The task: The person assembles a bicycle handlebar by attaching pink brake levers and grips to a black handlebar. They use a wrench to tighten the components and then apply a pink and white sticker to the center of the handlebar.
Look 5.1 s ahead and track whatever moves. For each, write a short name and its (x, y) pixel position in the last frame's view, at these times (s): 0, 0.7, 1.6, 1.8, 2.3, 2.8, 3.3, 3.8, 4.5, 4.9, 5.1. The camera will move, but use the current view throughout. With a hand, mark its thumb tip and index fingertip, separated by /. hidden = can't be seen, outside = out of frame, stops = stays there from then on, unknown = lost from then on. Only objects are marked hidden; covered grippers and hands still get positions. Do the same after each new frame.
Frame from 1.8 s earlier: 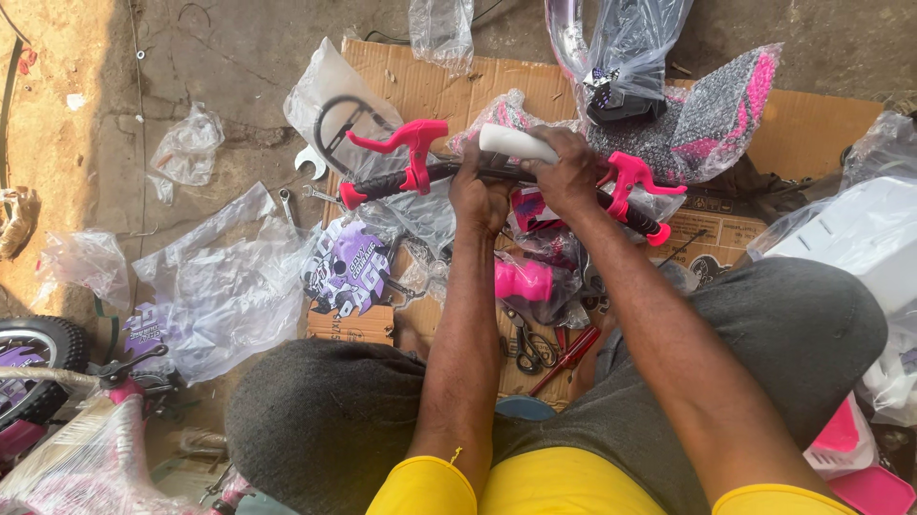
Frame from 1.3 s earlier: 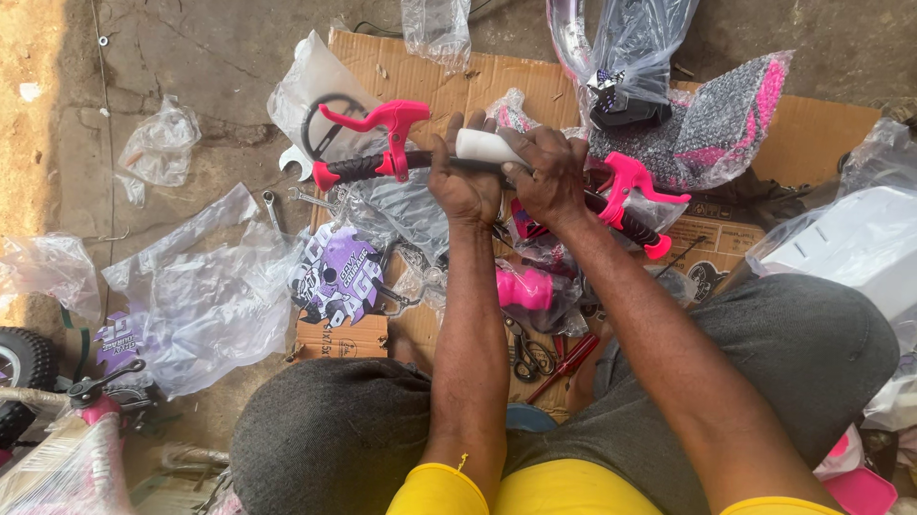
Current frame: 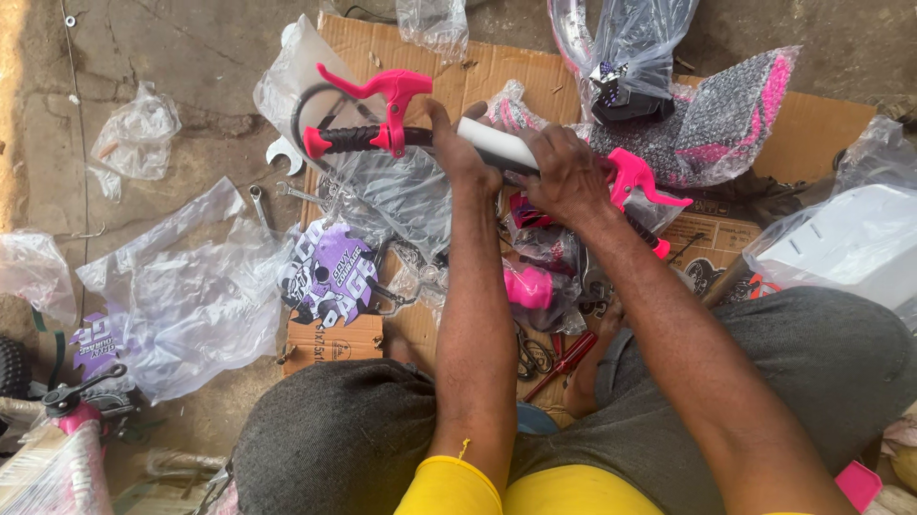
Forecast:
black handlebar with pink brake levers: (490, 159) (505, 160) (512, 154) (500, 152) (494, 150) (482, 146) (482, 143) (477, 141) (466, 148) (474, 149) (478, 158)
white foam tube: (499, 146) (516, 144) (521, 139) (509, 135) (503, 137) (484, 136) (482, 133) (475, 129) (463, 142) (474, 140) (476, 141)
left hand: (420, 106)/(481, 106) (453, 100)/(498, 116) (465, 132)/(487, 129) (450, 126)/(476, 127) (443, 125)/(467, 131) (445, 136)/(451, 122) (458, 133)/(454, 129) (451, 140)/(443, 134) (448, 137)/(438, 140) (474, 143)/(466, 149) (472, 143)/(456, 149)
right hand: (529, 172)/(528, 138) (542, 166)/(542, 143) (528, 161)/(544, 137) (515, 158)/(535, 133) (506, 149)/(530, 142) (487, 143)/(520, 140) (485, 148)/(514, 142) (474, 147)/(504, 139) (520, 163)/(518, 146) (527, 154)/(524, 132) (520, 161)/(517, 135)

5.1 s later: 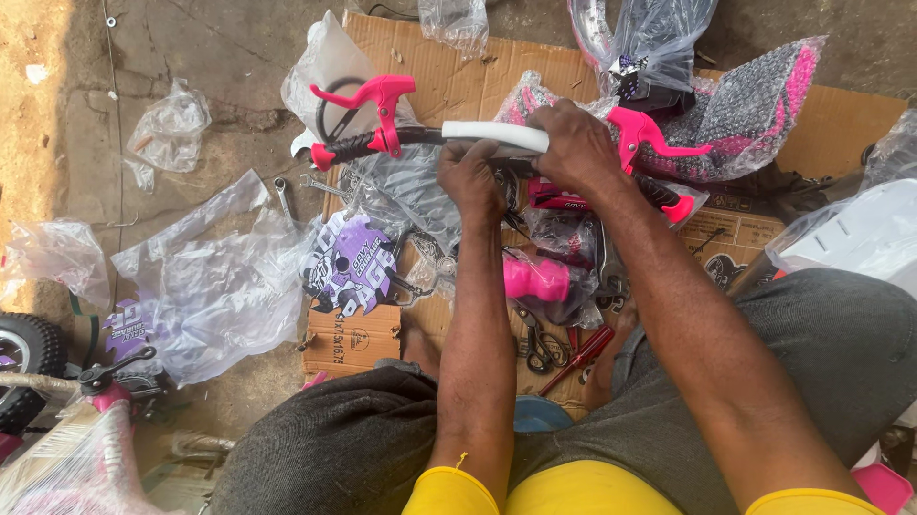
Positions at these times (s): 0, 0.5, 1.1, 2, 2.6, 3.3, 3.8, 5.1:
black handlebar with pink brake levers: (496, 152) (489, 148) (502, 154) (527, 147) (525, 147) (517, 150) stops
white foam tube: (494, 134) (485, 135) (503, 148) (536, 139) (513, 126) (505, 130) stops
pink and black printed pad cover: (559, 196) (559, 196) (559, 196) (564, 207) (589, 169) (571, 157) (544, 141) (547, 146)
left hand: (491, 136)/(475, 143) (482, 141)/(452, 123) (483, 117)/(482, 114) (535, 135)/(524, 124) (516, 131)/(517, 130) (525, 161)/(516, 131) (517, 162)/(510, 138) (491, 136)/(517, 124)
right hand: (537, 154)/(535, 128) (532, 160)/(523, 142) (539, 178)/(526, 136) (572, 217)/(556, 189) (577, 169)/(570, 154) (575, 134)/(586, 123) (536, 113)/(541, 101) (544, 164)/(554, 130)

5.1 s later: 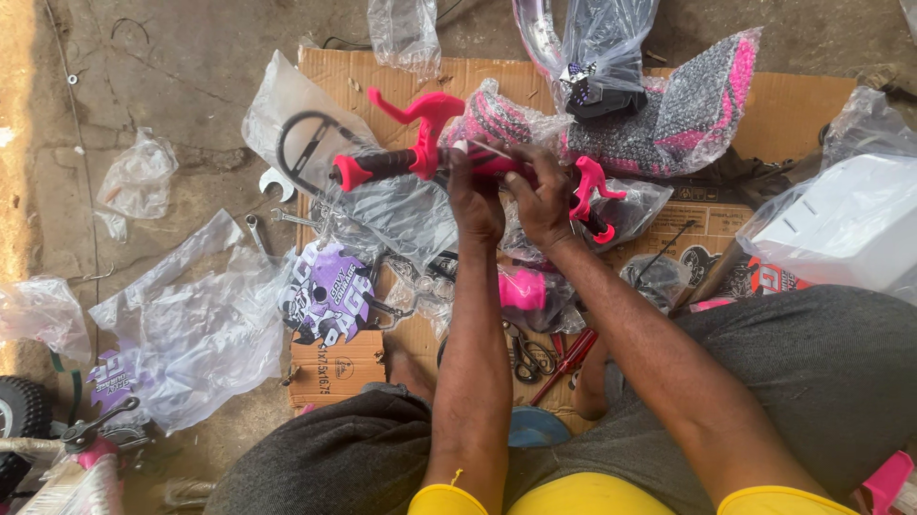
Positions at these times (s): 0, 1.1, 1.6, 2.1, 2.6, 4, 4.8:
left hand: (451, 155)/(476, 140) (464, 145)/(480, 136) (497, 152)/(480, 142) (493, 147)/(478, 140) (502, 150)/(474, 139) (520, 166)/(489, 153) (503, 144)/(495, 143)
right hand: (505, 177)/(511, 143) (530, 157)/(526, 149) (515, 149)/(514, 146) (514, 151)/(518, 150) (527, 160)/(522, 150) (534, 164)/(533, 149) (537, 182)/(532, 144)

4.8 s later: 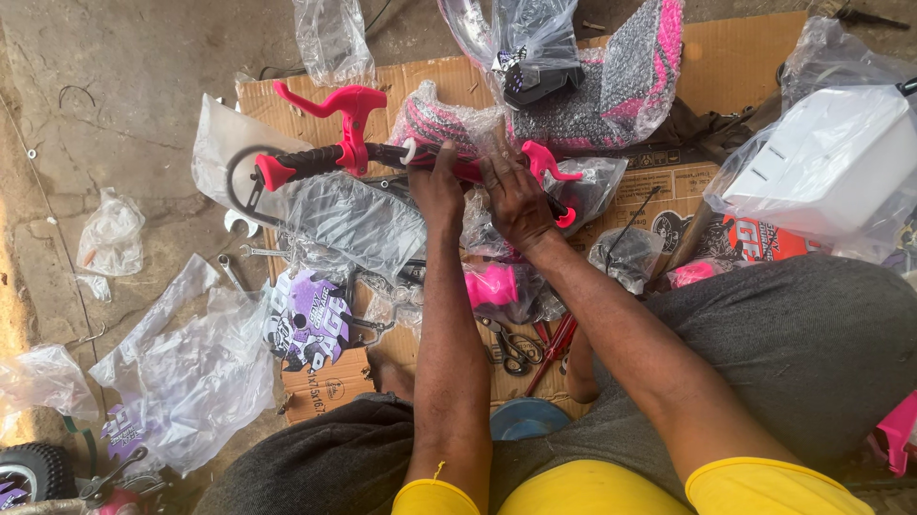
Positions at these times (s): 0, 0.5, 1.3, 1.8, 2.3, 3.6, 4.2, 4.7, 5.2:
black handlebar with pink brake levers: (427, 160) (428, 161) (400, 173) (412, 187) (394, 212) (407, 335) stops
white foam tube: (410, 150) (408, 151) (400, 150) (425, 66) hidden hidden hidden hidden hidden
pink and black printed pad cover: (458, 163) (457, 164) (453, 158) (443, 130) (459, 178) hidden hidden hidden hidden
pink bottle in clear plastic bag: (494, 286) (494, 286) (494, 286) (494, 286) (483, 287) (484, 184) (483, 151) (338, 173) (335, 180)
left hand: (449, 142)/(444, 143) (430, 145)/(420, 146) (373, 186)/(384, 185) (281, 180)/(317, 179) (436, 145)/(421, 149) (481, 150)/(439, 123) (431, 156)/(437, 134) (363, 154)/(382, 120) (357, 152)/(407, 136)
right hand: (488, 175)/(474, 140) (482, 174)/(476, 143) (469, 171)/(478, 136) (437, 203)/(439, 170) (491, 284)/(469, 245) (513, 159)/(497, 107) (501, 135)/(491, 102) (463, 222)/(470, 181) (443, 223)/(445, 213)

